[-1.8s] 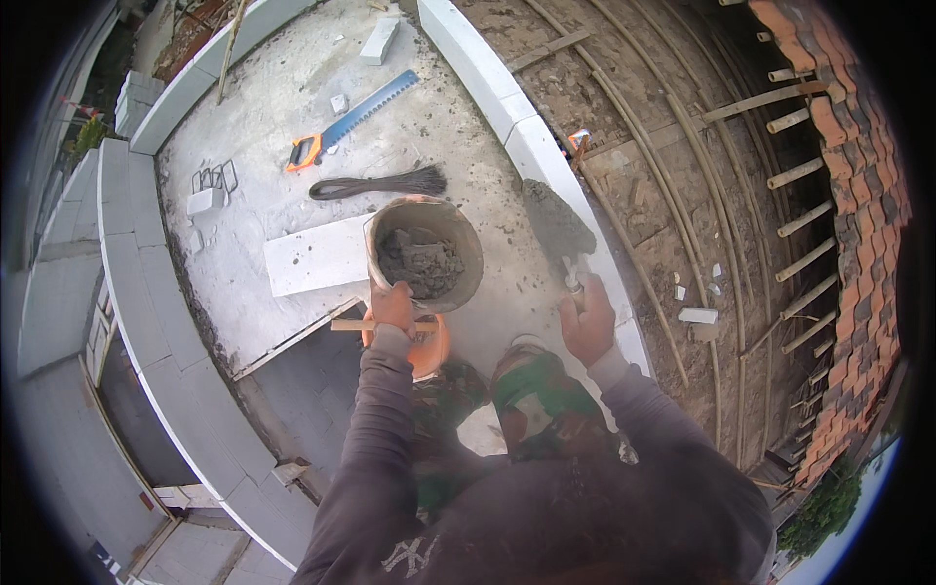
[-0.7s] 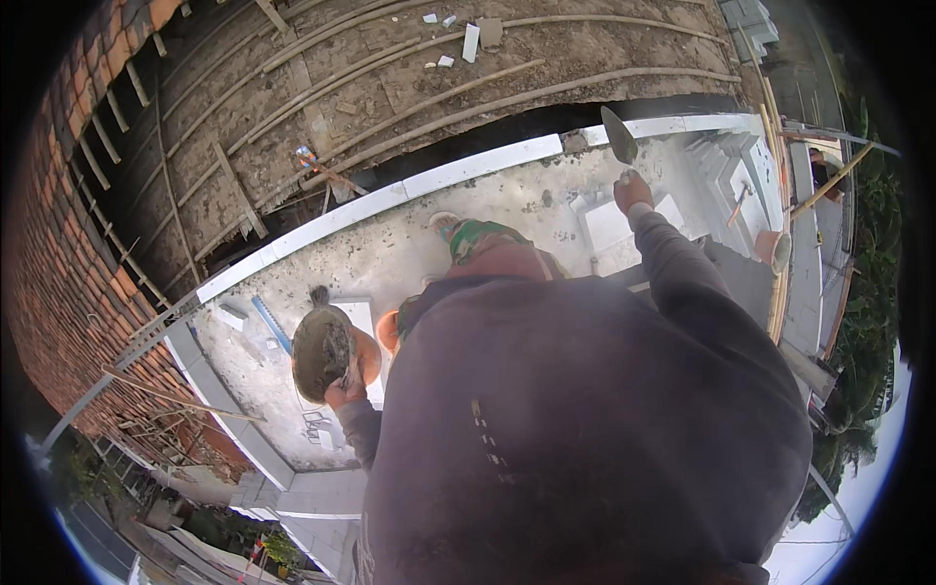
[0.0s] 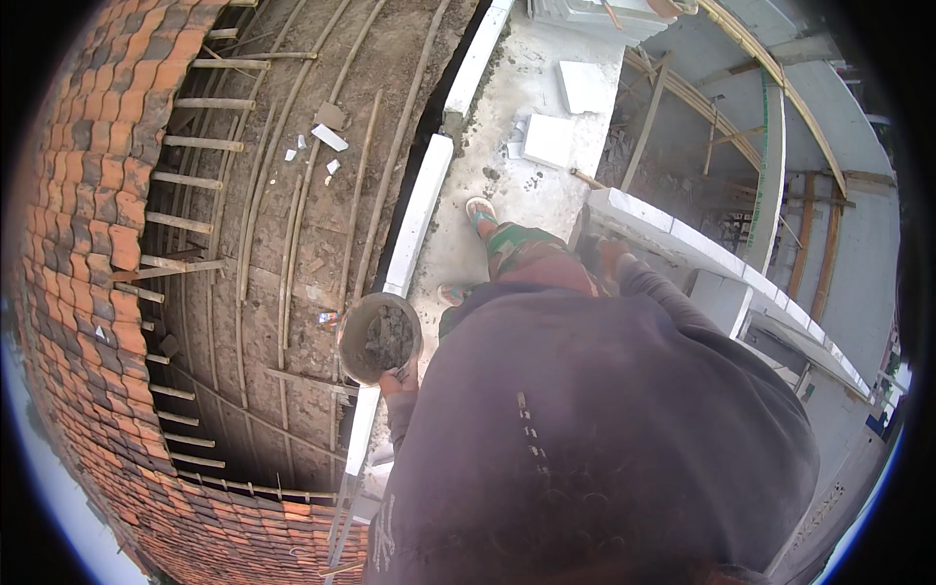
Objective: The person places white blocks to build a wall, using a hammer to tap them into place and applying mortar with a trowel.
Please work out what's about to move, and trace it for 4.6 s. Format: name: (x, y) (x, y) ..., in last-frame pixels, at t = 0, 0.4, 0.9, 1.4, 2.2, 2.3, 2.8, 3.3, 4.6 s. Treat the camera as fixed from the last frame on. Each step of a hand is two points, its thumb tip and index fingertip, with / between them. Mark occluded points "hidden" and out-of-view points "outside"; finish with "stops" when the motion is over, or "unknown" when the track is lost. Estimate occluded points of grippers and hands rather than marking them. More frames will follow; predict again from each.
orange bucket of mortar: (380, 339) (392, 242) (518, 101) (587, 86) (601, 103) stops
trowel with wooden handle: (591, 252) (596, 213) (637, 162) (583, 224) (517, 33) (515, 39) (503, 69) (495, 64) (475, 123)
left hand: (391, 366)/(394, 356) (392, 270)/(397, 263) (503, 110)/(497, 117) (579, 86)/(571, 83) (465, 65)/(472, 46) (472, 67)/(481, 50) (467, 71)/(475, 54) (463, 60)/(472, 51) (459, 68)/(466, 50)
right hand: (596, 258)/(599, 254) (597, 237)/(603, 235) (640, 187)/(637, 195) (583, 221)/(583, 231) (516, 44)/(518, 43) (526, 38)/(528, 37) (502, 68)/(508, 70) (493, 65)/(499, 65) (474, 129)/(480, 130)

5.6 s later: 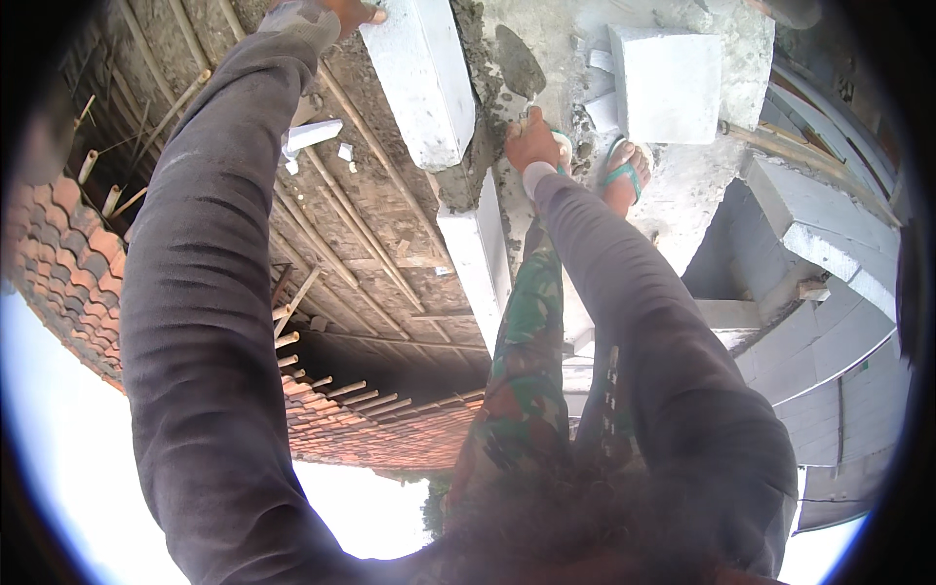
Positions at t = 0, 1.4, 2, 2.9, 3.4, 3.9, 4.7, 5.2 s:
trowel with wooden handle: (521, 70) outside outside outside hidden outside outside outside
right hand: (514, 125)/(532, 113) (580, 89)/(586, 73) (590, 6)/(612, 1) outside outside (583, 38)/(592, 19) (534, 33)/(558, 30) (495, 43)/(512, 35)

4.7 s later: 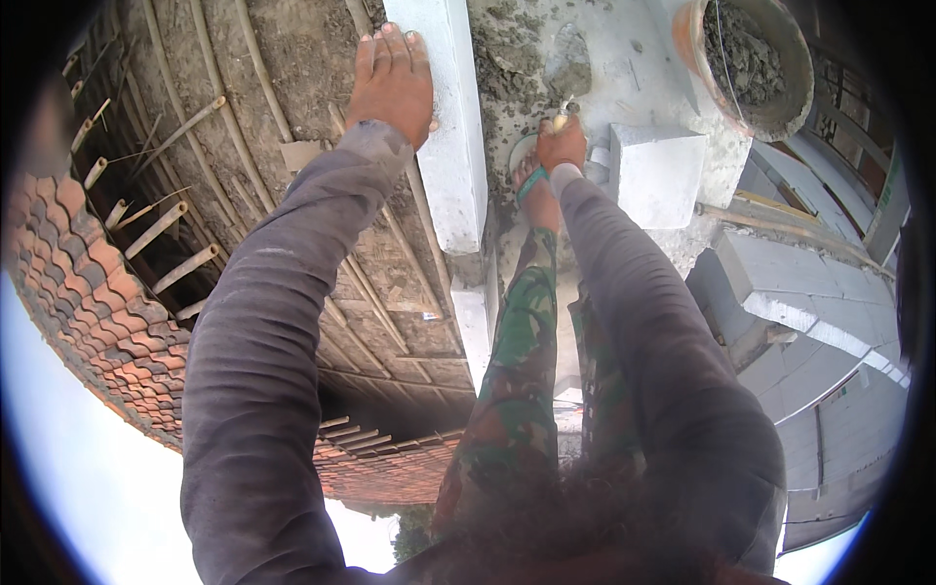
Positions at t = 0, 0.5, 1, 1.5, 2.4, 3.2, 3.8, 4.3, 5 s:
trowel with wooden handle: (567, 70) (509, 79) (637, 86) (762, 67) (478, 20) (551, 136) (525, 177) (815, 157) (525, 173)
right hand: (544, 124)/(564, 120) (509, 130)/(523, 122) (613, 176)/(613, 175) (676, 131)/(706, 121) (528, 71)/(538, 48) (533, 166)/(548, 159) (512, 188)/(523, 169) (733, 177)/(765, 168) (505, 195)/(512, 185)

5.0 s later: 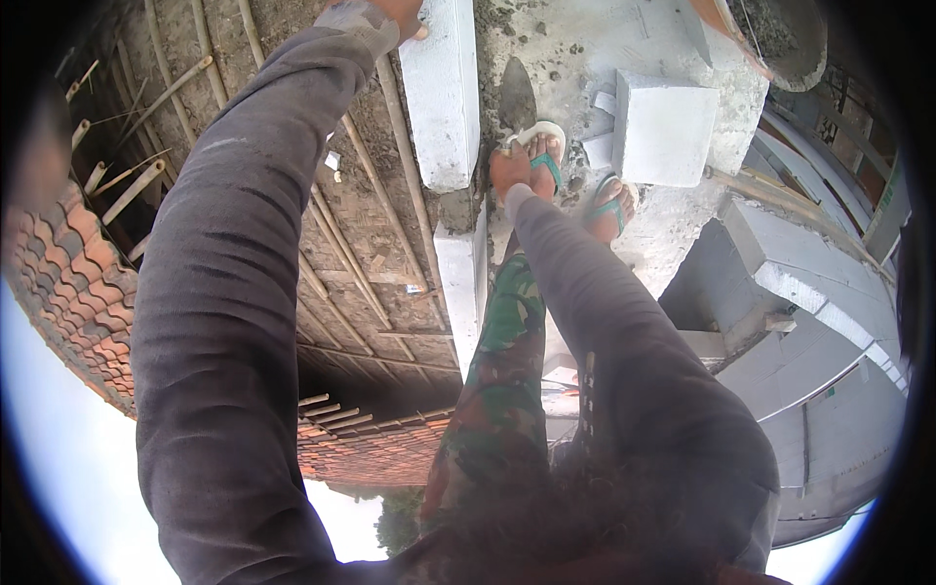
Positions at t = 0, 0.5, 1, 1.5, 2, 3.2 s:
trowel with wooden handle: (515, 99) (523, 54) (508, 49) hidden hidden hidden
left hand: (413, 18)/outside (403, 25)/outside (406, 25)/outside (429, 195)/(387, 152) (427, 383)/(407, 360) unknown
right hand: (493, 150)/(501, 140) (522, 112)/(518, 112) (494, 93)/(493, 89) (752, 128)/(770, 129) (766, 114)/(786, 108) (775, 415)/(770, 408)

